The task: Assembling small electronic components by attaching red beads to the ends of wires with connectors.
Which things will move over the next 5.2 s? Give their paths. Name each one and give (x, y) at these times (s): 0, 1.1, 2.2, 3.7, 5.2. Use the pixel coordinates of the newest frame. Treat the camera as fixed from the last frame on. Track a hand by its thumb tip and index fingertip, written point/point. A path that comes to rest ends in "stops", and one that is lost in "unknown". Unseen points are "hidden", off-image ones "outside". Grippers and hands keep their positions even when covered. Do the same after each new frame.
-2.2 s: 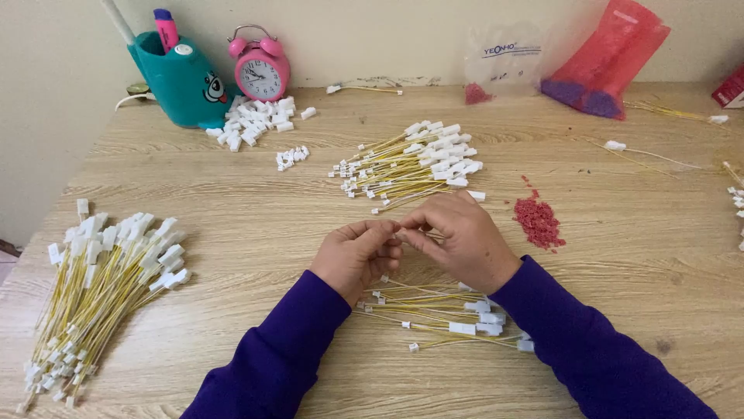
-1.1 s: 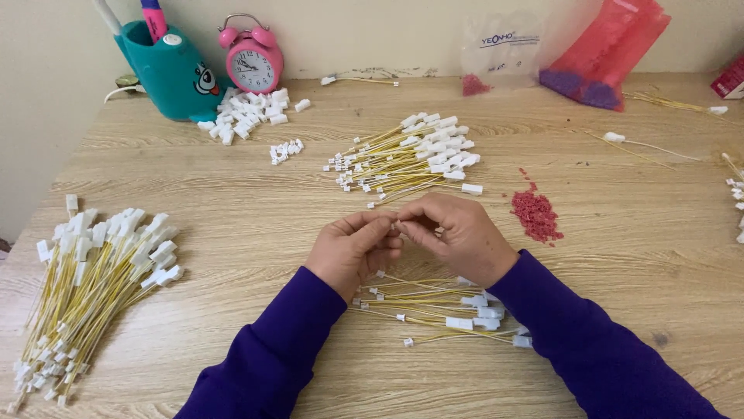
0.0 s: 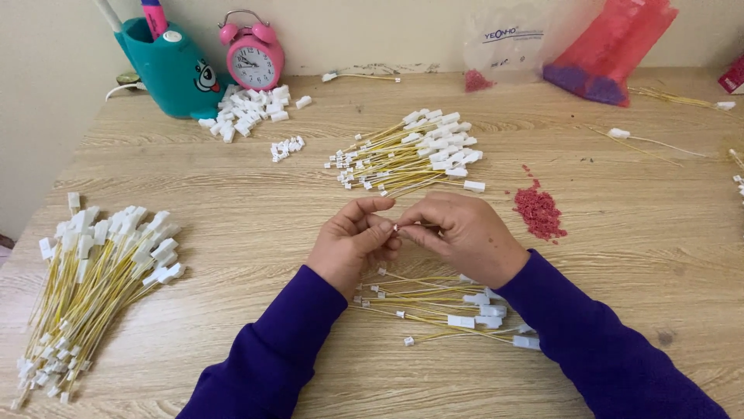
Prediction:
yellow and white wire with white connectors: (428, 228) (428, 235) (434, 234) (404, 225) hidden
left hand: (391, 225)/(390, 204) (396, 237)/(395, 209) (396, 230)/(397, 206) (355, 219)/(358, 195) unknown
right hand: (404, 227)/(400, 228) (408, 239)/(406, 236) (407, 236)/(407, 235) (409, 228)/(402, 220) (383, 238)/(370, 214)

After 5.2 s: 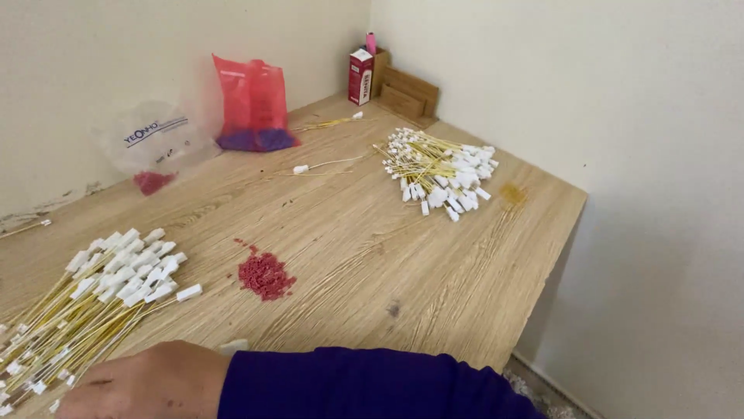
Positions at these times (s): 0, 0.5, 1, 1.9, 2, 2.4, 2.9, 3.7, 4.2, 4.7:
right hand: outside outside/(98, 416) outside outside outside outside outside outside outside outside

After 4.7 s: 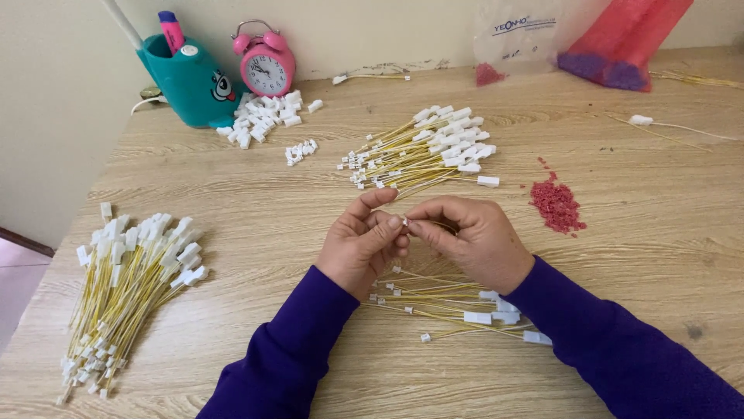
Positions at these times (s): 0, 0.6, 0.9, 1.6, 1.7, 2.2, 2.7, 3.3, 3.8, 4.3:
yellow and white wire with white connectors: (442, 223) (445, 224) (443, 225) (445, 227) (445, 227) (443, 227) (445, 227) (446, 232) (448, 238) (446, 230)
left hand: (396, 220)/(394, 197) (398, 222)/(396, 199) (398, 221)/(395, 200) (401, 224)/(398, 201) (401, 225)/(399, 201) (401, 224)/(398, 201) (404, 226)/(399, 201) (402, 227)/(400, 205) (408, 230)/(405, 211) (406, 232)/(402, 208)
right hand: (413, 223)/(407, 213) (415, 223)/(406, 215) (418, 221)/(409, 217) (416, 227)/(407, 217) (416, 227)/(408, 217) (416, 228)/(412, 221) (420, 231)/(418, 221) (422, 233)/(419, 225) (422, 235)/(419, 229) (423, 235)/(419, 233)

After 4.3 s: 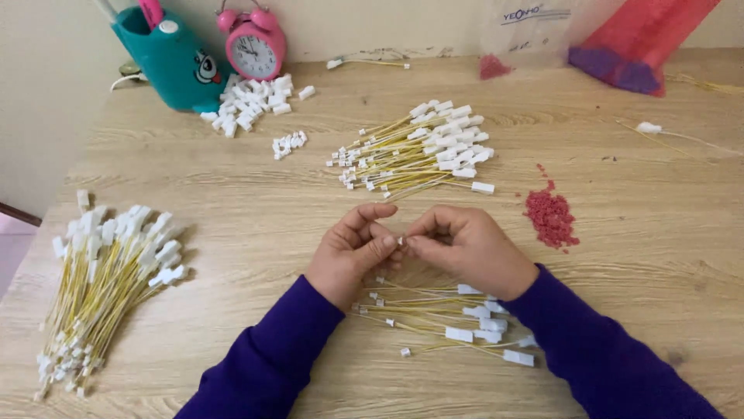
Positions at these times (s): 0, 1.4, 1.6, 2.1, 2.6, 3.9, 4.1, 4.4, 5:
yellow and white wire with white connectors: (437, 239) (435, 285) stops
yellow and white wire with white connectors: hidden (412, 182) (408, 182) (430, 221) (430, 220) (398, 228) (396, 234) (422, 241) (424, 241)
left hand: (395, 242)/(393, 216) (374, 218)/(371, 201) (366, 213)/(351, 182) (371, 226)/(376, 216) (380, 231)/(378, 222) (382, 228)/(382, 223) (384, 230)/(383, 222) (380, 229)/(378, 214) (387, 236)/(383, 215)
right hand: (412, 248)/(408, 245) (460, 179)/(464, 169) (460, 180)/(463, 169) (507, 200)/(506, 193) (523, 195)/(527, 192) (409, 227)/(404, 230) (404, 238)/(401, 237) (399, 240)/(393, 239) (399, 240)/(389, 232)

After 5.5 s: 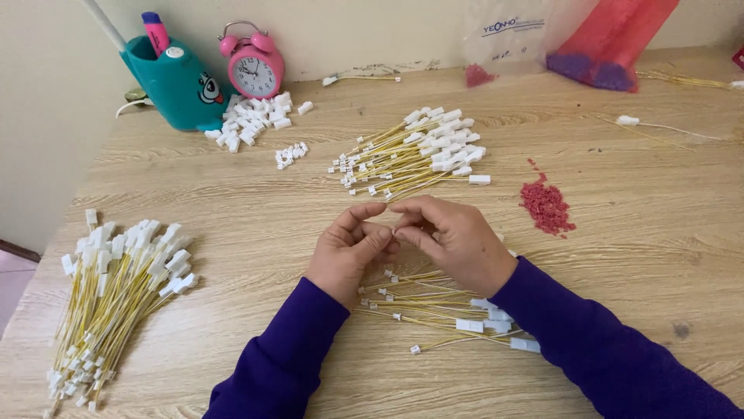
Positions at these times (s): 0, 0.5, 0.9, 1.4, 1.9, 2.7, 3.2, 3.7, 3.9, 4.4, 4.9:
left hand: (388, 231)/(382, 210) (387, 230)/(383, 208) (387, 231)/(383, 208) (387, 231)/(383, 209) (387, 232)/(383, 208) (388, 232)/(383, 207) (388, 231)/(384, 207) (393, 236)/(387, 211) (392, 235)/(387, 209) (399, 239)/(394, 213) (388, 250)/(393, 242)
right hand: (402, 230)/(390, 211) (399, 230)/(396, 229) (400, 234)/(397, 229) (400, 235)/(397, 233) (399, 235)/(395, 233) (403, 237)/(400, 231) (407, 234)/(400, 230) (406, 240)/(404, 238) (406, 238)/(400, 235) (407, 245)/(402, 240) (445, 181)/(443, 175)

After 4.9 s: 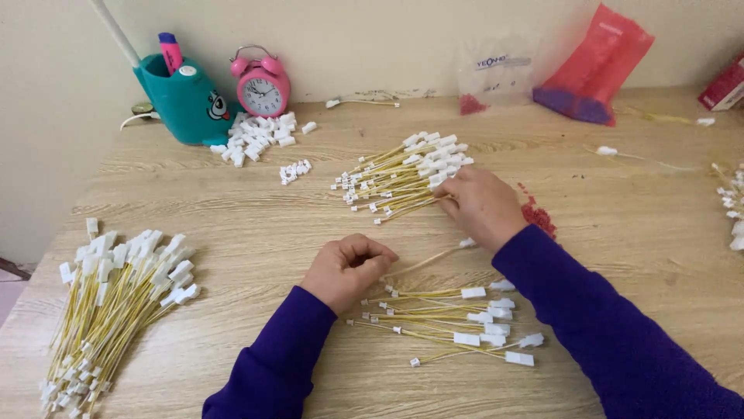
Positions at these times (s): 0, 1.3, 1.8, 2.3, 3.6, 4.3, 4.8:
yellow and white wire with white connectors: (409, 203) (417, 234) (417, 233) (425, 231) (392, 241) (414, 239) (396, 245)
left hand: (389, 266)/(393, 258) (377, 240)/(378, 228) (373, 238)/(373, 240) (378, 239)/(378, 240) (373, 238)/(377, 232) (376, 238)/(373, 230) (374, 236)/(372, 229)
right hand: (443, 202)/(441, 196) (439, 227)/(440, 229) (419, 270)/(428, 264) (516, 225)/(518, 226) (400, 249)/(393, 242) stops

